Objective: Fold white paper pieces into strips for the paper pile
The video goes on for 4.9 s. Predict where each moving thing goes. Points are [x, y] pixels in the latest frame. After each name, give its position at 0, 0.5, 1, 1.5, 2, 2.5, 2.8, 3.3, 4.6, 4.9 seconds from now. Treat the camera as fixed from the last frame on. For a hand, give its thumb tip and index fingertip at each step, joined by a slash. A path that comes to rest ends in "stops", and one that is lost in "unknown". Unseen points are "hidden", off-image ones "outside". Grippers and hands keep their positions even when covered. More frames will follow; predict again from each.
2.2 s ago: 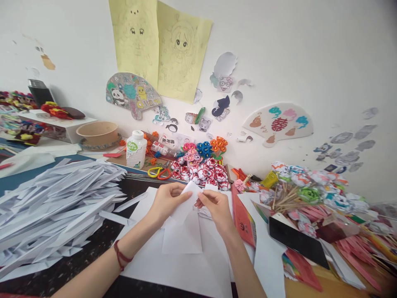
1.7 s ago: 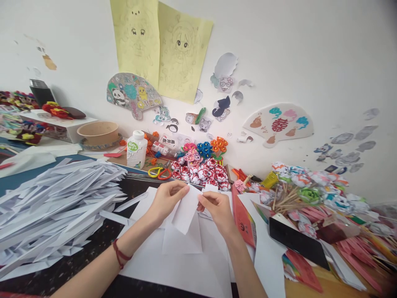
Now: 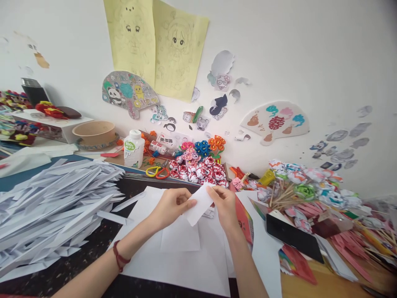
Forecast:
white paper piece: [198, 204] [198, 197] [196, 205] [185, 219] [213, 195] [191, 210] [192, 218] [191, 206] [191, 190] [189, 200]
left hand: [197, 199]/[193, 205] [196, 197]/[192, 202] [193, 197]/[189, 207] [189, 199]/[188, 206] [179, 193]/[179, 198] [189, 196]/[190, 200] [190, 202]/[191, 207] [185, 196]/[189, 201] [187, 187]/[191, 185] [190, 192]/[189, 196]
right hand: [210, 188]/[207, 193] [200, 193]/[199, 198] [200, 193]/[198, 196] [194, 197]/[192, 199] [223, 186]/[223, 187] [198, 199]/[197, 202] [194, 205]/[190, 209] [205, 203]/[202, 207] [198, 194]/[193, 185] [197, 192]/[193, 192]

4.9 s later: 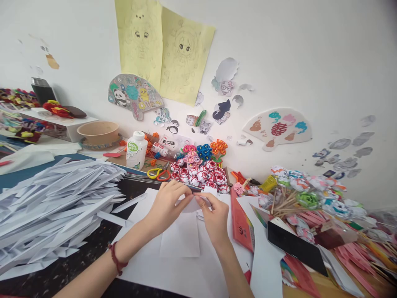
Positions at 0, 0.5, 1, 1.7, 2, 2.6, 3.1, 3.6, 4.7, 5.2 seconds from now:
white paper piece: [191, 204] [195, 215] [195, 217] [202, 202] [201, 201] [193, 222] [187, 195] [193, 195] [191, 208] [198, 197]
left hand: [192, 196]/[190, 200] [191, 206]/[189, 213] [192, 206]/[188, 214] [185, 201]/[183, 206] [193, 197]/[193, 198] [189, 205]/[191, 211] [180, 187]/[182, 191] [187, 190]/[189, 185] [189, 188]/[189, 196] [192, 195]/[198, 191]
right hand: [199, 196]/[194, 196] [203, 201]/[196, 202] [201, 201]/[196, 207] [220, 196]/[217, 197] [216, 192]/[213, 197] [197, 209]/[193, 212] [210, 204]/[208, 209] [204, 196]/[201, 205] [206, 194]/[211, 188] [202, 193]/[197, 188]

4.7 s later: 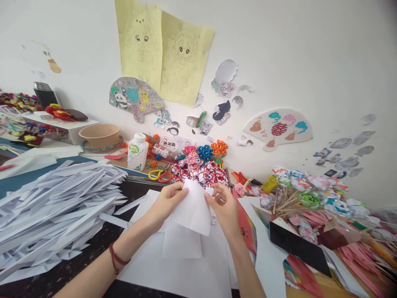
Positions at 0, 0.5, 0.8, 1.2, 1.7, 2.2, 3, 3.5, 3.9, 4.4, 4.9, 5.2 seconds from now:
white paper piece: [193, 209] [199, 198] [194, 215] [191, 223] [188, 230] [189, 228] [188, 235] [191, 212] [190, 214] [188, 211] [187, 206] [188, 202]
left hand: [191, 189]/[190, 197] [193, 196]/[199, 192] [194, 196]/[193, 195] [193, 201]/[193, 205] [194, 201]/[196, 205] [195, 200]/[196, 205] [194, 199]/[196, 205] [190, 192]/[189, 197] stops
right hand: [208, 195]/[212, 189] [203, 194]/[199, 189] [200, 198]/[197, 197] [198, 202]/[197, 206] [199, 203]/[195, 207] [200, 203]/[196, 207] [199, 202]/[195, 205] [204, 197]/[201, 198] [205, 195]/[202, 195] [207, 194]/[204, 194] [204, 197]/[201, 191] [204, 196]/[202, 189]

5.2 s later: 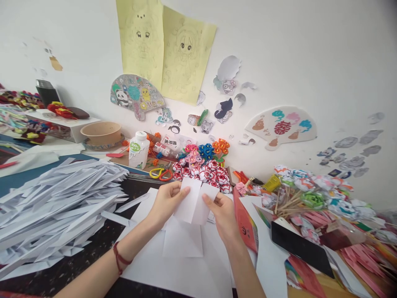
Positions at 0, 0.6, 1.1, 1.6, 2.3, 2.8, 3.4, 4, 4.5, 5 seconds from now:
white paper piece: [189, 200] [187, 198] [192, 197] [189, 192] [190, 191] [189, 189] [193, 189] [190, 187] [192, 186] [198, 196]
small white paper rectangle: [204, 204] [208, 202] [209, 199] [212, 196] [211, 195] [211, 192] [210, 197] [212, 196] [209, 191] [199, 197]
left hand: [191, 188]/[191, 193] [191, 186]/[191, 190] [193, 189]/[198, 187] [190, 186]/[195, 187] [193, 190]/[196, 183] [191, 188]/[194, 180] [192, 192]/[190, 194] [190, 190]/[189, 190] [189, 187]/[186, 196] [191, 192]/[183, 207]
right hand: [206, 195]/[203, 188] [209, 192]/[205, 186] [209, 193]/[207, 183] [211, 191]/[207, 184] [209, 194]/[206, 189] [208, 194]/[206, 188] [206, 197]/[207, 191] [212, 195]/[213, 190] [211, 192]/[209, 201] [202, 197]/[201, 209]

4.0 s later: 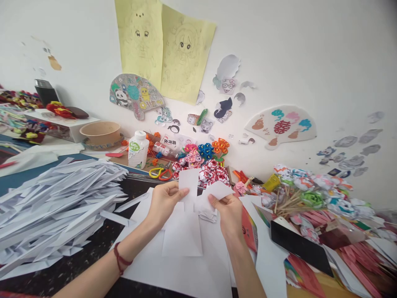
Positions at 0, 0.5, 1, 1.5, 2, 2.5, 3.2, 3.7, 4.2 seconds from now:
white paper piece: [188, 186] [190, 186] [195, 196] [212, 200] [210, 216] stops
small white paper rectangle: [212, 195] [208, 190] [198, 196] [213, 201] [208, 207] hidden hidden hidden hidden
white paper sheet: [183, 235] [183, 235] [183, 235] [183, 235] [184, 234] [191, 204] [196, 205] stops
left hand: [189, 189]/[188, 190] [188, 187]/[186, 195] [190, 192]/[183, 206] [180, 203]/[179, 202] [182, 217]/[179, 214] [189, 191]/[189, 181] [197, 196]/[198, 194] [195, 194]/[196, 196] [195, 194]/[196, 197]
right hand: [211, 194]/[212, 189] [210, 191]/[209, 200] [201, 197]/[201, 209] [217, 199]/[218, 209] [212, 196]/[209, 196] [206, 200]/[201, 200] [204, 196]/[204, 196] [204, 195]/[205, 206] [204, 195]/[205, 208]

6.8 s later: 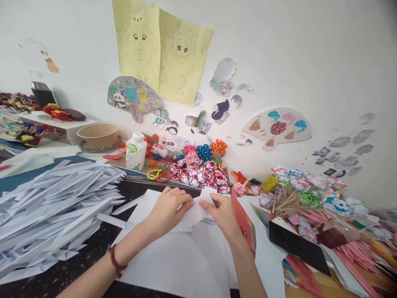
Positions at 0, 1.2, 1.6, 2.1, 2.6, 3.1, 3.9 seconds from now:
white paper sheet: [196, 209] [207, 202] [195, 215] [196, 218] [191, 209] [191, 194] [195, 205]
left hand: [193, 202]/[190, 209] [192, 194]/[194, 198] [187, 196]/[188, 205] [188, 198]/[188, 206] [183, 192]/[183, 200] [186, 192]/[190, 193] [191, 200]/[189, 208]
right hand: [202, 200]/[211, 210] [218, 193]/[220, 203] [199, 202]/[197, 209] [201, 209]/[197, 214] [206, 207]/[202, 214] [197, 198]/[196, 187] [199, 200]/[194, 204]

